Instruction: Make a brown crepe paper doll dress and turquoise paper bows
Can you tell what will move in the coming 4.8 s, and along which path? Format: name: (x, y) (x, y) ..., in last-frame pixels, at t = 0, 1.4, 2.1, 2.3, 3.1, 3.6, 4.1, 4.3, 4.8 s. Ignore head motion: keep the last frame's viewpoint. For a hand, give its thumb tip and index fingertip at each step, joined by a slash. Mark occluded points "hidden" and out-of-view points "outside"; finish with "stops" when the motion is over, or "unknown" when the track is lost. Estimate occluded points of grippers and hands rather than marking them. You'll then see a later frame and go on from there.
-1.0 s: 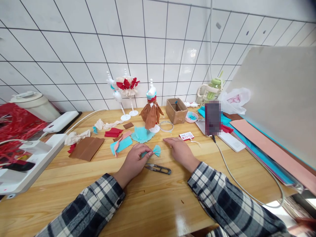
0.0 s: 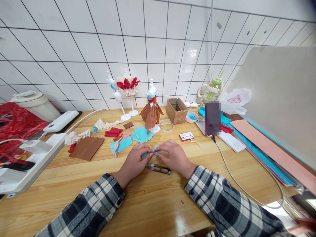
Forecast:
left hand: (153, 154)/(154, 156) (152, 154)/(149, 153) (155, 151)/(153, 149) (155, 151)/(154, 149) (152, 151)/(154, 149) (151, 150)/(152, 145) (153, 153)/(155, 147) (153, 155)/(156, 149) (135, 147)/(136, 150)

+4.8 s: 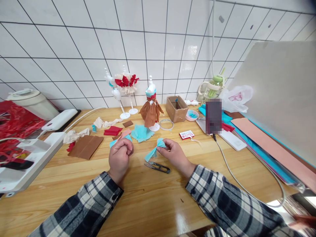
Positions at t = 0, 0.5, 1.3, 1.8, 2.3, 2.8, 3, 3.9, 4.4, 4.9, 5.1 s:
turquoise crepe paper bow: (156, 149) (152, 149) (154, 150) (152, 151) (154, 150) (155, 153) (156, 154) (154, 152) (152, 151) (151, 150) (149, 148)
left hand: (135, 146)/(136, 149) (152, 150)/(154, 155) (154, 152)/(155, 155) (153, 152)/(154, 152) (150, 150)/(154, 150) (153, 151)/(152, 155) (153, 152)/(152, 156) (155, 155)/(153, 154) (155, 154)/(154, 149) (154, 151)/(153, 152) (151, 149)/(150, 151)
right hand: (156, 149)/(159, 149) (155, 150)/(155, 149) (155, 149)/(156, 149) (155, 151)/(157, 151) (155, 154)/(156, 149) (156, 152)/(157, 141) (157, 151)/(159, 138) (157, 154)/(157, 151) (156, 148)/(158, 152) (157, 147)/(156, 151) (157, 148)/(159, 148)

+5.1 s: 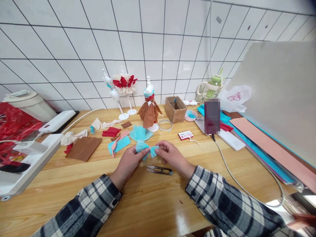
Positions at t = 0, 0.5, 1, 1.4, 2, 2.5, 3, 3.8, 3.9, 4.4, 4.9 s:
turquoise crepe paper bow: (148, 149) (144, 145) (146, 148) (146, 148) (146, 148) (146, 148) (146, 148) (147, 148) (148, 148) (150, 148) (155, 150)
black thread snips: (160, 170) (154, 169) (156, 146) (154, 149) (154, 150) (153, 150) (153, 150) (155, 145) (160, 140) (176, 145) (176, 145)
left hand: (150, 150)/(149, 152) (145, 145)/(145, 145) (148, 148)/(148, 149) (149, 149)/(149, 151) (151, 150)/(152, 150) (150, 150)/(151, 150) (151, 149)/(151, 150) (150, 149)/(150, 151) (150, 149)/(149, 151) (148, 148)/(149, 152) (142, 150)/(143, 149)
right hand: (155, 149)/(157, 149) (155, 173)/(157, 168) (160, 151)/(160, 148) (156, 151)/(156, 148) (155, 152)/(156, 150) (155, 152)/(156, 151) (155, 151)/(156, 152) (158, 147)/(159, 145) (162, 143)/(162, 141) (162, 147)/(159, 139) (163, 149)/(161, 137)

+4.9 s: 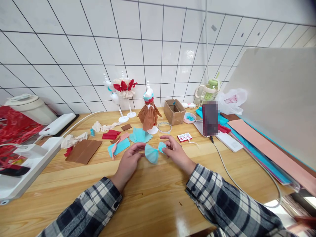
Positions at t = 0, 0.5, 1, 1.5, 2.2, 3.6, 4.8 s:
turquoise crepe paper bow: (155, 152) (154, 167) (154, 164) (153, 162) (157, 166) (153, 160) (153, 160)
left hand: (142, 152)/(143, 152) (147, 152)/(150, 147) (152, 155)/(149, 157) (154, 160)/(150, 147) (157, 165)/(152, 142) (144, 150)/(143, 145) (137, 147)/(140, 136)
right hand: (163, 151)/(161, 140) (158, 161)/(155, 148) (156, 158)/(154, 147) (156, 154)/(153, 149) (156, 152)/(154, 148) (167, 144)/(164, 138) (195, 140)/(197, 142)

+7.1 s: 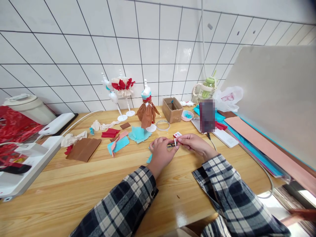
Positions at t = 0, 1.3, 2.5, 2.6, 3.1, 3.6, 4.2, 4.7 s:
long white tape strip: (175, 142) (175, 145) (178, 141) (177, 135) (174, 129) (177, 136) hidden hidden
short white tape piece: hidden hidden (167, 143) (159, 146) (143, 148) (145, 148) (149, 145) (151, 148)
left hand: (177, 146)/(174, 145) (173, 148)/(175, 150) (166, 146)/(169, 143) (159, 150)/(161, 146) (145, 161)/(145, 148) (144, 158)/(146, 148) (138, 146)/(149, 144) (151, 154)/(153, 148)
right hand: (178, 140)/(176, 143) (176, 147)/(174, 147) (179, 137)/(175, 134) (179, 137)/(175, 129) (178, 136)/(173, 124) (178, 135)/(175, 123) (155, 147)/(150, 143) (154, 148)/(154, 148)

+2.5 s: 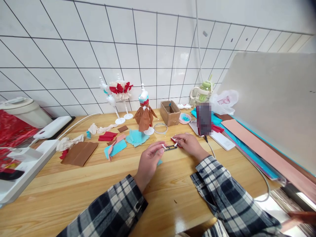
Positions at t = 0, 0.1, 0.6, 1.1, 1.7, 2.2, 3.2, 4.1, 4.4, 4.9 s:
long white tape strip: (176, 144) (175, 138) (172, 132) (175, 139) hidden hidden (176, 146) stops
short white tape piece: (164, 147) (156, 150) (140, 152) (142, 151) (146, 148) (148, 151) (146, 153) stops
left hand: (163, 149)/(167, 147) (156, 154)/(158, 150) (142, 165)/(142, 152) (141, 162)/(143, 152) (135, 150)/(146, 147) (148, 158)/(151, 152) (146, 156)/(148, 157) (144, 156)/(147, 158) (146, 155)/(148, 156) (145, 156)/(148, 155)
right hand: (176, 140)/(173, 137) (177, 140)/(172, 132) (176, 139)/(170, 127) (175, 138)/(173, 126) (152, 150)/(147, 147) (151, 152)/(151, 152) (149, 154)/(147, 155) (148, 157)/(144, 157) (149, 155)/(146, 154) (149, 156)/(146, 153)

